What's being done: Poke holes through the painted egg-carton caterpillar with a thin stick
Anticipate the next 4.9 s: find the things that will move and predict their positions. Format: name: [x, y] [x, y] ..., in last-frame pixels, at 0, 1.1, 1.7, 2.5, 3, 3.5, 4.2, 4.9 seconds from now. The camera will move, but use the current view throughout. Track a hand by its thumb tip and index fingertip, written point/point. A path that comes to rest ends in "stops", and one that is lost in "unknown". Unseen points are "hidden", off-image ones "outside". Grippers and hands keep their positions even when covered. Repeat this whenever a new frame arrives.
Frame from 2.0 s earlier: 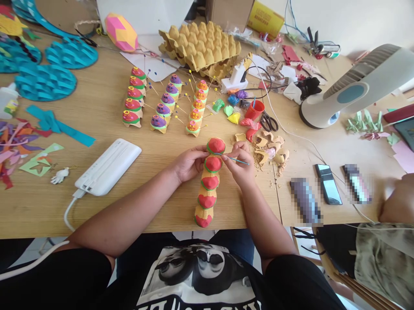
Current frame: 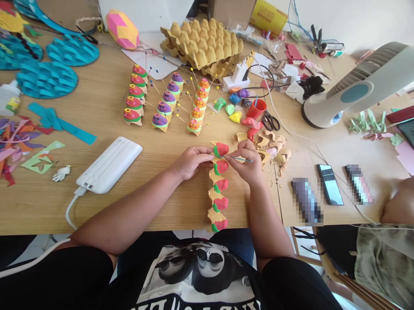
red and green egg-carton caterpillar: [220, 186] [217, 185] [215, 185] [214, 187] [216, 188] [217, 190] [216, 187] [209, 180]
thin blue stick: [239, 158] [244, 158] [245, 159] [240, 159] [238, 161] [237, 159] [249, 148] [235, 156]
left hand: [216, 158]/[217, 156] [215, 156]/[217, 153] [214, 155]/[216, 151] [214, 157]/[217, 154] [218, 158]/[219, 157] [219, 161]/[221, 158] [217, 157]/[219, 156] [212, 149]/[215, 144]
right hand: [225, 156]/[227, 158] [228, 156]/[231, 159] [228, 156]/[231, 159] [225, 157]/[228, 160] [223, 158]/[226, 161] [222, 156]/[228, 160] [243, 143]/[241, 146] [224, 150]/[221, 154]

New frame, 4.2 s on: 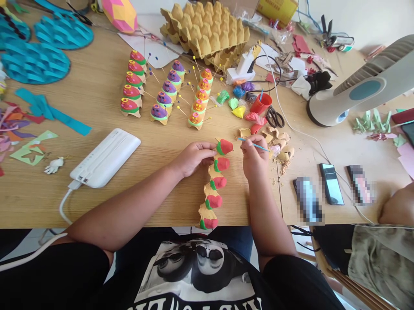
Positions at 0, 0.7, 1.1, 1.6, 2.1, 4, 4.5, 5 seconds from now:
red and green egg-carton caterpillar: [217, 183] [211, 176] [210, 178] [216, 178] [211, 180] [212, 187] [210, 189] [212, 184]
thin blue stick: [254, 145] [238, 152] [240, 154] stops
left hand: [220, 153]/[221, 152] [214, 144]/[217, 139] [216, 146]/[221, 141] [220, 149]/[218, 146] [217, 147]/[213, 151] [213, 145]/[216, 153] [214, 144]/[217, 151] [213, 140]/[217, 147]
right hand: [247, 139]/[244, 142] [227, 145]/[223, 149] [226, 149]/[223, 152] [226, 148]/[224, 152] [225, 150]/[223, 155] [230, 154]/[227, 152] [231, 153]/[226, 156] [227, 154]/[225, 152]

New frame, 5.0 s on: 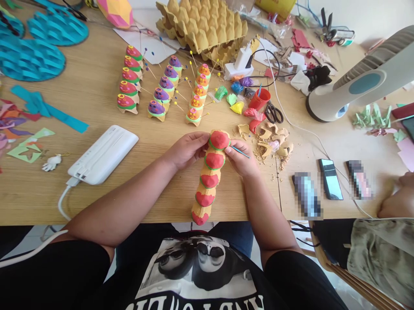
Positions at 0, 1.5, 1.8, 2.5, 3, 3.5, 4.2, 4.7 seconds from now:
red and green egg-carton caterpillar: [210, 179] [211, 181] [214, 181] [214, 184] [213, 183] [213, 185] [210, 187] [210, 187]
left hand: [211, 135]/[215, 142] [217, 149]/[216, 145] [215, 145]/[216, 143] [211, 141]/[212, 146] [212, 138]/[215, 144] [212, 138]/[215, 144] [210, 135]/[214, 143] [211, 138]/[213, 144]
right hand: [226, 149]/[224, 148] [230, 146]/[226, 148] [232, 144]/[227, 147] [232, 144]/[225, 148] [233, 143]/[224, 145] [230, 143]/[227, 148] [227, 148]/[224, 150] [225, 148]/[222, 151]

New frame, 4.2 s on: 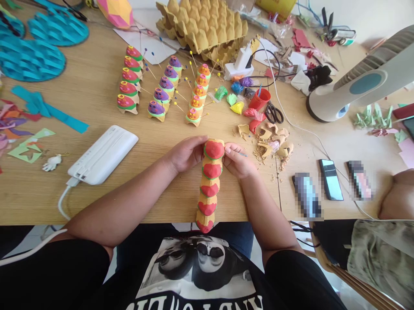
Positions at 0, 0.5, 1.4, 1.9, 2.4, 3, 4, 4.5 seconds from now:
red and green egg-carton caterpillar: [210, 188] [209, 188] [213, 186] [213, 184] [208, 181] stops
left hand: [210, 135]/[214, 143] [210, 138]/[212, 144] [211, 140]/[218, 143] [211, 141]/[215, 142] [209, 136]/[213, 138] [214, 145]/[215, 143] [211, 139]/[212, 142] [210, 136]/[208, 143]

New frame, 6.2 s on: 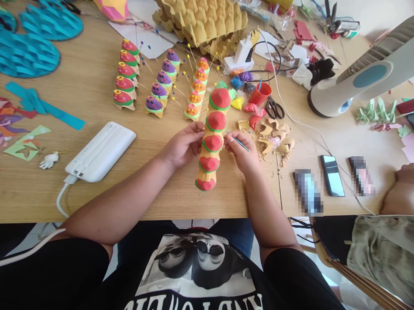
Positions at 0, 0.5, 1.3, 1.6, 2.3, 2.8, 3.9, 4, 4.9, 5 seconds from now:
thin blue stick: [240, 144] [237, 149] [237, 145] [238, 144] [239, 145] [235, 145] [238, 138] [239, 137] [237, 128] [240, 129]
left hand: [206, 131]/[202, 129] [204, 128]/[200, 128] [204, 131]/[200, 128] [203, 131]/[199, 127] [209, 131]/[204, 128] [206, 140]/[214, 132] [200, 141]/[211, 134] stops
right hand: [228, 136]/[225, 139] [220, 145]/[222, 147] [221, 142]/[223, 144] [225, 140]/[225, 144] [225, 137]/[223, 147] [226, 139]/[224, 145] [238, 147]/[233, 126] [237, 145]/[230, 130] [239, 142]/[230, 133] [242, 142]/[234, 134]

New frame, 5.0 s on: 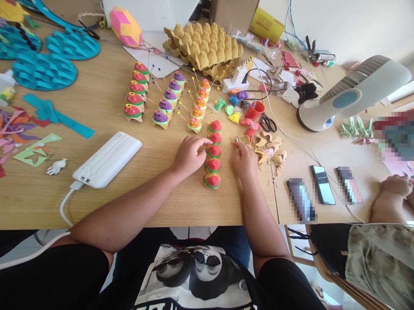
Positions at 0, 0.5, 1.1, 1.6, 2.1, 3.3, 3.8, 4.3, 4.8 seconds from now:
thin blue stick: [237, 140] [232, 148] [246, 147] [235, 146] [248, 182] [249, 170] [241, 167] stops
left hand: [201, 151]/[212, 144] [201, 151]/[212, 144] [200, 149]/[211, 143] [201, 149]/[211, 142] [198, 138]/[204, 133] [199, 135]/[202, 131] [201, 137]/[205, 133] [204, 140]/[208, 137] [203, 140]/[208, 137]
right hand: [239, 153]/[232, 145] [236, 144]/[235, 130] [256, 144]/[256, 133] [246, 142]/[241, 136] [254, 177]/[253, 164] [248, 180]/[239, 170] [254, 165]/[254, 170] [246, 138]/[248, 141] [249, 122]/[246, 121]

